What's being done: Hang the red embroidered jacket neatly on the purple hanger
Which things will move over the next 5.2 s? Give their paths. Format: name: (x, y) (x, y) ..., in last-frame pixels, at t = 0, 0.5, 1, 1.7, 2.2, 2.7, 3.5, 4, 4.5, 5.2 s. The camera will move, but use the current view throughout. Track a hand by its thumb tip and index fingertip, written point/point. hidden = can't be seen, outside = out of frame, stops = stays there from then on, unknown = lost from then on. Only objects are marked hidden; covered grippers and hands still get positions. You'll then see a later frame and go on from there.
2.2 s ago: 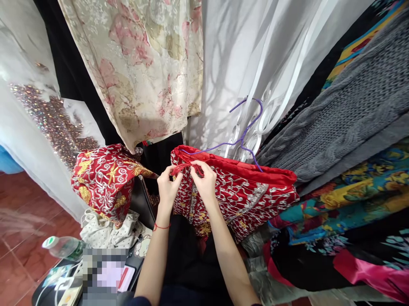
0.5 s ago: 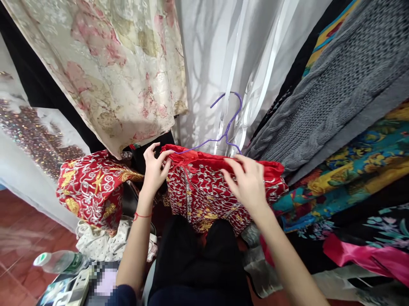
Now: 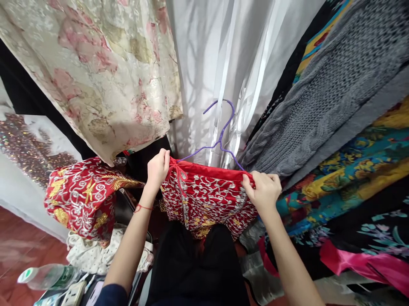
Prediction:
red and gold embroidered jacket: (82, 197) (82, 197) (82, 197) (72, 207) (65, 194) (131, 173) (146, 167) (140, 166) (140, 166) (156, 176)
left hand: (169, 154)/(167, 161) (166, 156)/(164, 166) (162, 156)/(166, 158) (138, 216)/(138, 216) (92, 212)/(65, 214) (104, 145)/(108, 162) (163, 140)/(159, 150) (155, 138)/(157, 149) (134, 136)/(132, 147) (170, 145)/(166, 152)
right hand: (244, 175)/(249, 186) (241, 173)/(246, 183) (237, 176)/(242, 172) (103, 212)/(87, 205) (106, 163)/(106, 168) (127, 148)/(140, 150) (164, 148)/(175, 145) (176, 148)/(175, 150) (179, 137)/(174, 134) (189, 145)/(194, 150)

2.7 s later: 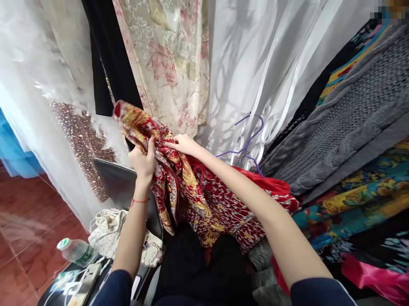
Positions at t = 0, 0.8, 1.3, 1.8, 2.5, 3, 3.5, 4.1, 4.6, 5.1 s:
red and gold embroidered jacket: (165, 166) (175, 163) (170, 162) (173, 161) (184, 172) (187, 180) (198, 180) (198, 202) (212, 191) (225, 186)
purple hanger: (244, 150) (244, 150) (244, 150) (244, 150) (245, 151) (249, 147) (249, 148) (251, 148) (249, 147) (256, 146)
left hand: (151, 140)/(150, 154) (193, 142)/(187, 150) (186, 139)/(185, 149) (172, 136)/(168, 145) (198, 147)/(192, 153) (191, 173)/(182, 168) (214, 177)/(212, 185) (216, 156)/(206, 164) (247, 142)/(228, 151) (249, 151)/(235, 156)
right hand: (164, 145)/(171, 148) (192, 149)/(200, 148) (202, 150)/(199, 152) (207, 141)/(202, 138) (216, 148)/(218, 153) (213, 152)/(218, 160) (214, 152)/(216, 160) (255, 154)/(250, 154) (249, 173)/(242, 174) (306, 154)/(298, 155)

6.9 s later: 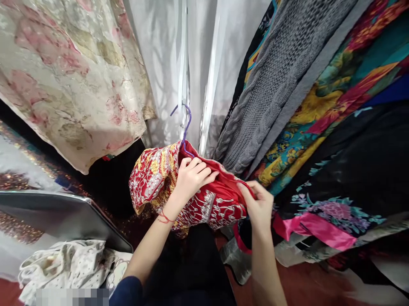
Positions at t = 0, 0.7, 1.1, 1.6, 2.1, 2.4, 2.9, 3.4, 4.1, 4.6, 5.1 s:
red and gold embroidered jacket: (165, 178) (170, 181) (173, 180) (184, 164) (191, 167) (186, 165) (202, 166) (187, 190) (189, 192) (194, 193) (189, 191)
red embroidered skirt: (210, 204) (222, 201) (185, 208) stops
left hand: (216, 171)/(207, 176) (228, 186)/(222, 182) (193, 186)/(177, 183) (131, 159)/(130, 144) (125, 157)/(129, 152) (132, 175)/(126, 166) (137, 180)/(135, 178) (211, 197)/(216, 190) (205, 217)/(206, 199) (191, 192)/(188, 201) (196, 216)/(195, 211)
right hand: (242, 184)/(241, 190) (263, 187)/(258, 182) (251, 198)/(248, 193) (255, 179)/(252, 175) (271, 183)/(269, 177) (254, 203)/(255, 197) (297, 216)/(306, 207) (230, 223)/(228, 225) (242, 182)/(243, 175) (240, 174)/(243, 179) (233, 205)/(241, 192)

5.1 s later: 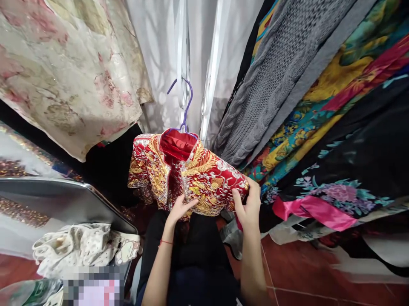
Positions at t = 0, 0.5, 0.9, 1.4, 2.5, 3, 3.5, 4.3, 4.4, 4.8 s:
red and gold embroidered jacket: (189, 177) (188, 176) (187, 174) (186, 175) (189, 171) (188, 168) (189, 171) stops
left hand: (196, 200)/(195, 196) (180, 180)/(180, 177) (185, 197)/(181, 195) (168, 207)/(167, 210) (183, 201)/(185, 201) (175, 208)/(174, 208) (182, 221)/(180, 217) (185, 221)/(184, 214) (185, 221)/(184, 214) (182, 218)/(179, 226)
right hand: (234, 189)/(242, 177) (239, 181)/(242, 179) (227, 185)/(243, 177) (206, 206)/(215, 199) (193, 201)/(191, 198) unknown

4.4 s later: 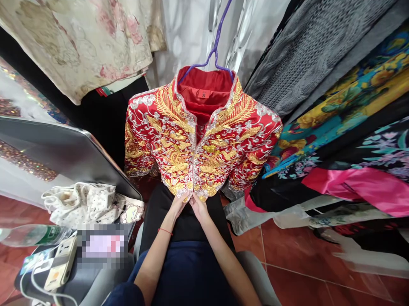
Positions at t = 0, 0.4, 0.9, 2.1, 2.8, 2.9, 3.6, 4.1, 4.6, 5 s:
left hand: (190, 192)/(189, 185) (187, 188)/(183, 196) (190, 187)/(185, 197) (195, 194)/(195, 202) (187, 191)/(185, 198) (188, 192)/(186, 198) (198, 194)/(197, 197) (191, 189)/(190, 185) (191, 191)/(187, 187) (187, 192)/(183, 187)
right hand: (193, 194)/(194, 191) (194, 193)/(192, 191) (193, 193)/(197, 185) (196, 191)/(196, 193) (195, 193)/(199, 187) (195, 193)/(200, 188) (200, 192)/(202, 189) (193, 194)/(194, 190) (193, 192)/(189, 202) (187, 196)/(188, 212)

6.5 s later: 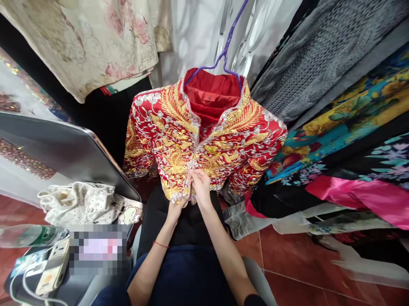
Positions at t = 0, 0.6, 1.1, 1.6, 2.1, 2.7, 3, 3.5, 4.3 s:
red and gold embroidered jacket: (201, 143) (203, 136) (203, 138) (201, 139) (202, 139) (199, 141) (197, 138) (204, 129) (199, 132)
left hand: (190, 195)/(184, 187) (192, 183)/(190, 186) (196, 182)/(196, 183) (197, 180)/(194, 186) (194, 179)/(190, 188) (195, 182)/(191, 190) (176, 145)/(170, 143) (164, 73)/(163, 81) (166, 90)/(159, 105)
right hand: (193, 166)/(193, 172) (198, 172)/(195, 174) (201, 160)/(199, 162) (205, 123)/(203, 129) (204, 120)/(205, 136) (205, 115)/(205, 132) (240, 113)/(248, 107) (266, 92)/(261, 95) (250, 103)/(248, 115)

